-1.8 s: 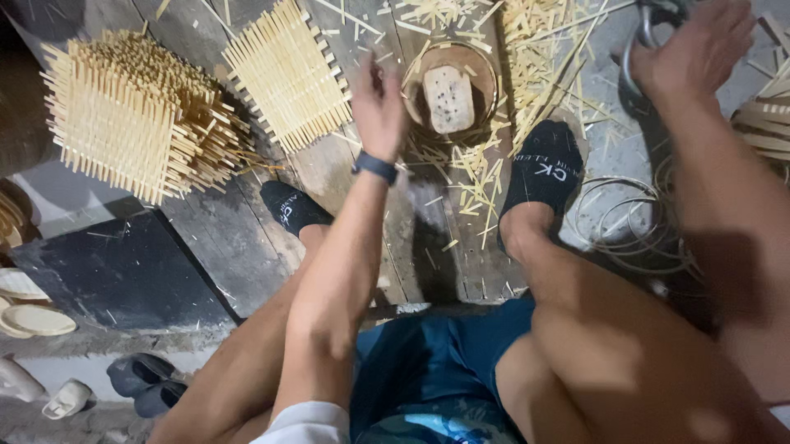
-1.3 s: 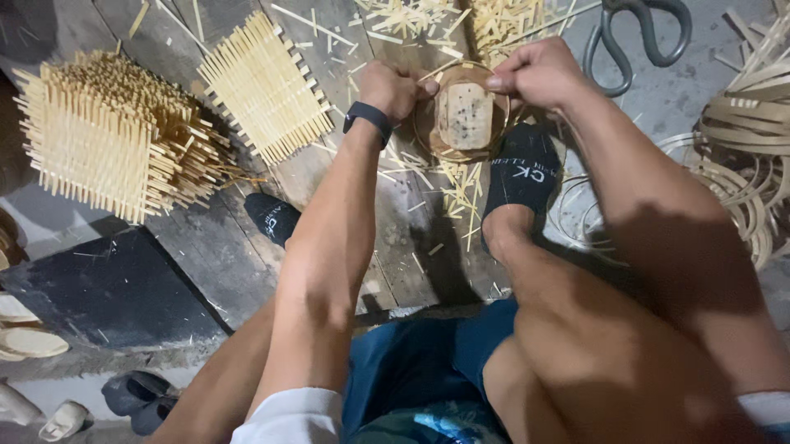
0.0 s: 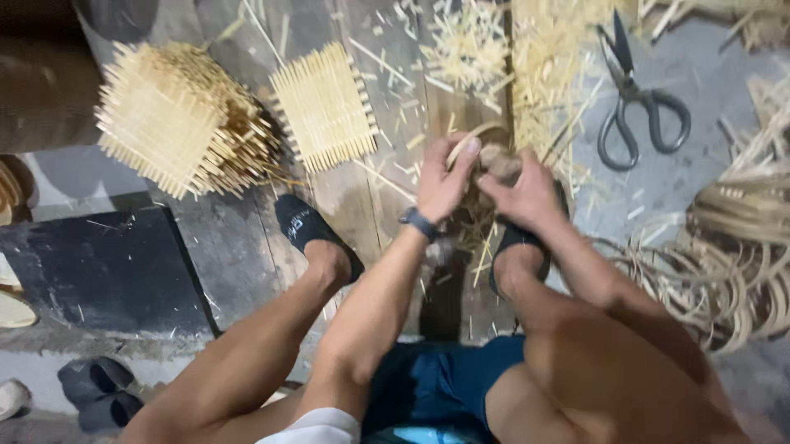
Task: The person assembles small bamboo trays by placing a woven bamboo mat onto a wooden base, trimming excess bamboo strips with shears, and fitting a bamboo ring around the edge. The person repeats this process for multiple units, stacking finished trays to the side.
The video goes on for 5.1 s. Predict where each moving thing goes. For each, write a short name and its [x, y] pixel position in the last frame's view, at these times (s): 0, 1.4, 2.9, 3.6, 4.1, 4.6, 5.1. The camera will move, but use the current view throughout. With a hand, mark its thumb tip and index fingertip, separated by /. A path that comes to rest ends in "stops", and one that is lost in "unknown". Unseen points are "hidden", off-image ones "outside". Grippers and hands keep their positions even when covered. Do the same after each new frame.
round wooden base with block: [496, 158] [450, 144] hidden hidden hidden hidden hidden
woven bamboo mat: hidden hidden [469, 139] [445, 152] [458, 173] [450, 173] [450, 173]
woven bamboo mat: [323, 107] [324, 94] [397, 109] [251, 66] stops
left hand: [470, 150]/[467, 149] [344, 129]/[340, 99] [344, 137]/[339, 135] [415, 165]/[409, 155] [402, 177]/[385, 163] [356, 165]/[318, 144] [495, 129]/[516, 125]
right hand: [483, 178]/[511, 163] [480, 147]/[476, 139] [499, 145]/[506, 147] [491, 160]/[501, 159] [531, 175]/[543, 165] outside [631, 249]/[629, 235]

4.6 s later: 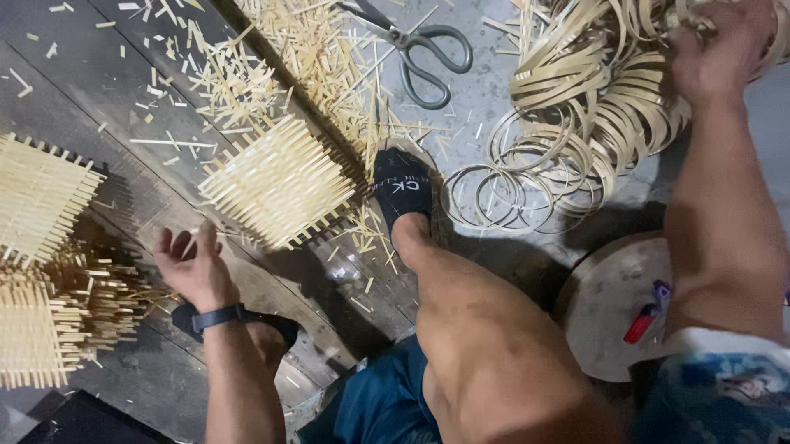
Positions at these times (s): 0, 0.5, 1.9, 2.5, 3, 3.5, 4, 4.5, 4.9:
thin bamboo ring: hidden [354, 119] [269, 176] [253, 172] [286, 165] [289, 163] [289, 160] [289, 165] [295, 164]
left hand: [206, 225]/[162, 228] [261, 122]/[286, 107] [164, 176]/[196, 171] [168, 169]/[187, 173] [250, 189]/[245, 185] [255, 185]/[242, 183] [250, 179]/[248, 181] [254, 152]/[239, 141] [252, 132]/[254, 129]
right hand: [698, 38]/[702, 23] [432, 152]/[418, 141] [281, 107]/[298, 129] [249, 115]/[257, 120] [307, 132]/[306, 121] [308, 132]/[307, 119] [309, 129]/[309, 120] [308, 167]/[323, 182] [310, 196]/[325, 206]

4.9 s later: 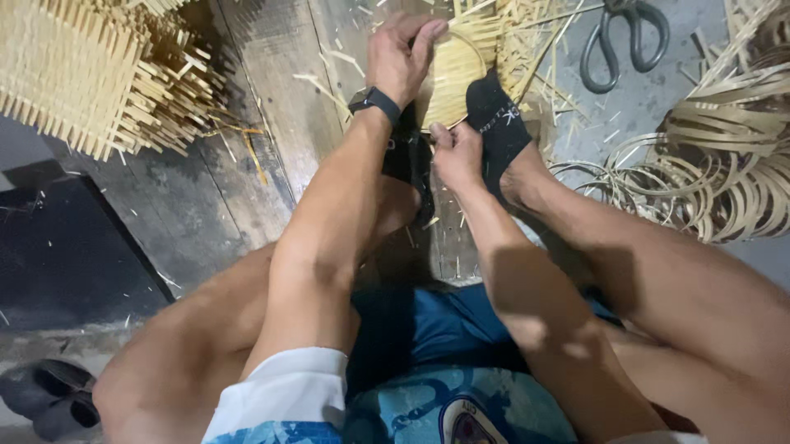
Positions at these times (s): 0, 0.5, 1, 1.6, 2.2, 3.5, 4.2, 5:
large metal shears: [620, 10] [620, 10] [620, 10] [622, 6] [536, 53] [531, 29] [517, 31] [526, 24]
round wooden base with block: hidden hidden [460, 51] [434, 50] [449, 55] [453, 60] [441, 63] [448, 65]
woven bamboo mat: [449, 76] [447, 71] [489, 68] [462, 28] [474, 28] [469, 43] [460, 40] [469, 42]
thin bamboo ring: [444, 78] [444, 81] [439, 65] [433, 45] [447, 49] [448, 61] [437, 58] [445, 60]
left hand: [440, 20]/[436, 18] [444, 8]/[429, 35] [449, 69]/[442, 40] [467, 69]/[448, 34] [469, 81]/[440, 32] [437, 100]/[446, 39] [460, 99]/[468, 52] [446, 104]/[448, 46]
right hand: [430, 118]/[433, 135] [474, 49]/[478, 66] unknown

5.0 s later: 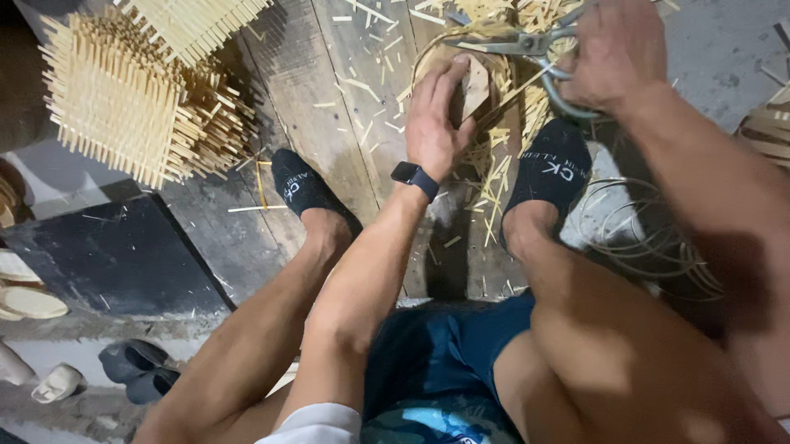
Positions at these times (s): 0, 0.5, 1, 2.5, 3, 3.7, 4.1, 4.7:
large metal shears: [533, 44] [548, 43] [556, 34] outside stops
round wooden base with block: [465, 81] [454, 85] [459, 86] [475, 98] [478, 93] [530, 81] [487, 74] [459, 80]
woven bamboo mat: [462, 74] [457, 78] [461, 80] [475, 98] [455, 69] outside hidden hidden
woven bamboo mat: [195, 17] [195, 17] [195, 17] [195, 17] [195, 17] [195, 17] [195, 17] outside
thin bamboo ring: [462, 76] [457, 78] [461, 80] [475, 98] [455, 69] outside hidden hidden
left hand: [466, 122]/[462, 64] [465, 122]/[470, 75] [462, 123]/[477, 91] [433, 109]/[441, 110] [452, 99]/[448, 78] outside [437, 46]/[428, 40] outside
right hand: [563, 71]/[599, 34] [579, 68]/[601, 53] [593, 76]/[602, 56] [520, 109]/[519, 112] [517, 88]/[515, 88] [564, 68]/[523, 83] [533, 59]/[493, 63] [504, 79]/[497, 81]

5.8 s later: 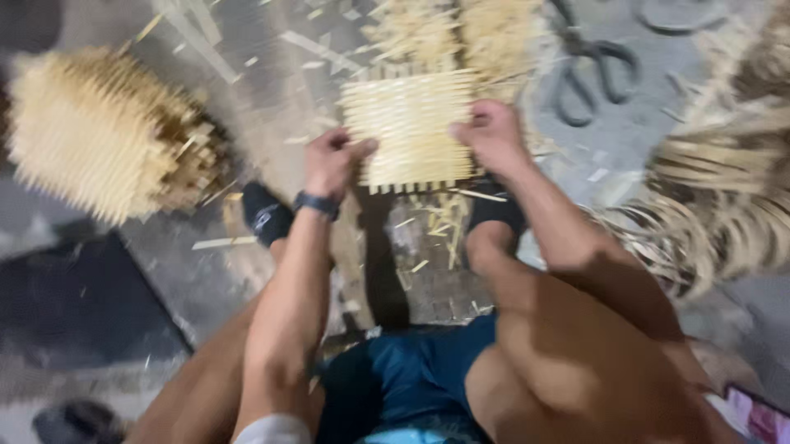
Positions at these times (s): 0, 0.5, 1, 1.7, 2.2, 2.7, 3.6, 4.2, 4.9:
thin bamboo ring: [681, 7] outside [611, 196] [450, 282] [406, 172] [377, 154] [404, 145] stops
left hand: [373, 143]/[361, 142] [330, 135]/[300, 119] [506, 136]/[515, 108] [287, 111]/[358, 140] [317, 77]/[336, 98] [321, 85]/[338, 89] [369, 135]/[360, 122] [369, 109]/[362, 112] [410, 78]/[410, 72]
right hand: [452, 131]/[455, 120] [672, 51]/[687, 25] [552, 123]/[564, 99] [338, 176]/[353, 165] [456, 57]/[433, 89] [443, 109]/[443, 103] [452, 104]/[458, 99] [454, 103]/[460, 98] [411, 166]/[409, 183]

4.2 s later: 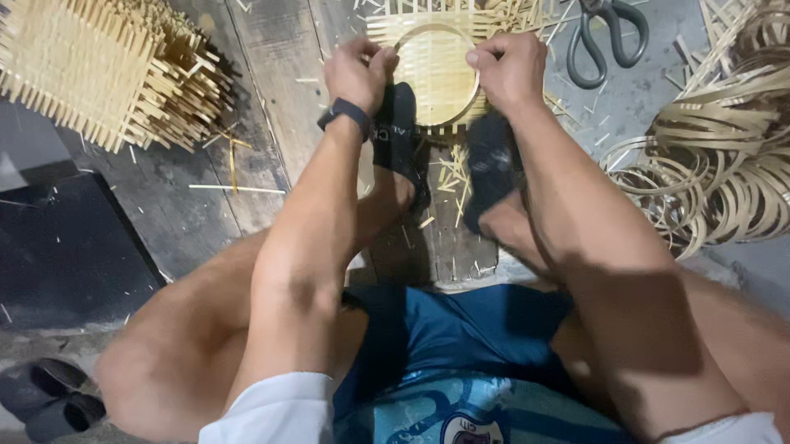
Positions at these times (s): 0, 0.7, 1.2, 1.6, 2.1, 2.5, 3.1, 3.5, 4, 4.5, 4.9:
large metal shears: [597, 6] [597, 6] [597, 6] [597, 6] [597, 6] [590, 41] [496, 93] [522, 75] [515, 58] stops
round wooden base with block: hidden hidden hidden hidden [414, 50] [422, 48] [436, 60] [451, 63] [448, 58] [440, 63] [442, 66]
woven bamboo mat: [432, 64] [445, 73] [441, 74] [445, 75] [424, 49] [430, 33] [438, 43] [455, 48] [452, 46] [440, 51] [441, 53]
thin bamboo ring: [433, 74] [437, 79] [441, 81] [443, 79] [416, 50] [423, 45] [434, 52] [451, 58] [448, 56] [435, 59] [437, 61]
left hand: [389, 53]/[380, 59] [437, 20]/[435, 14] [440, 14]/[430, 26] [436, 24]/[430, 26] [416, 111]/[422, 101] [450, 69]/[432, 22] [446, 97]/[427, 33] [448, 98]/[451, 39] [468, 93]/[458, 37] [440, 91]/[432, 35] [435, 102]/[447, 45]
right hand: [473, 55]/[479, 50] [423, 120]/[420, 138] [467, 44]/[477, 54] [495, 13]/[510, 24] [604, 59]/[627, 34] [581, 77]/[595, 57] [483, 119]/[497, 138] [524, 101]/[554, 76] [541, 83]/[561, 74] [535, 70]/[555, 58] [537, 74]/[552, 61]

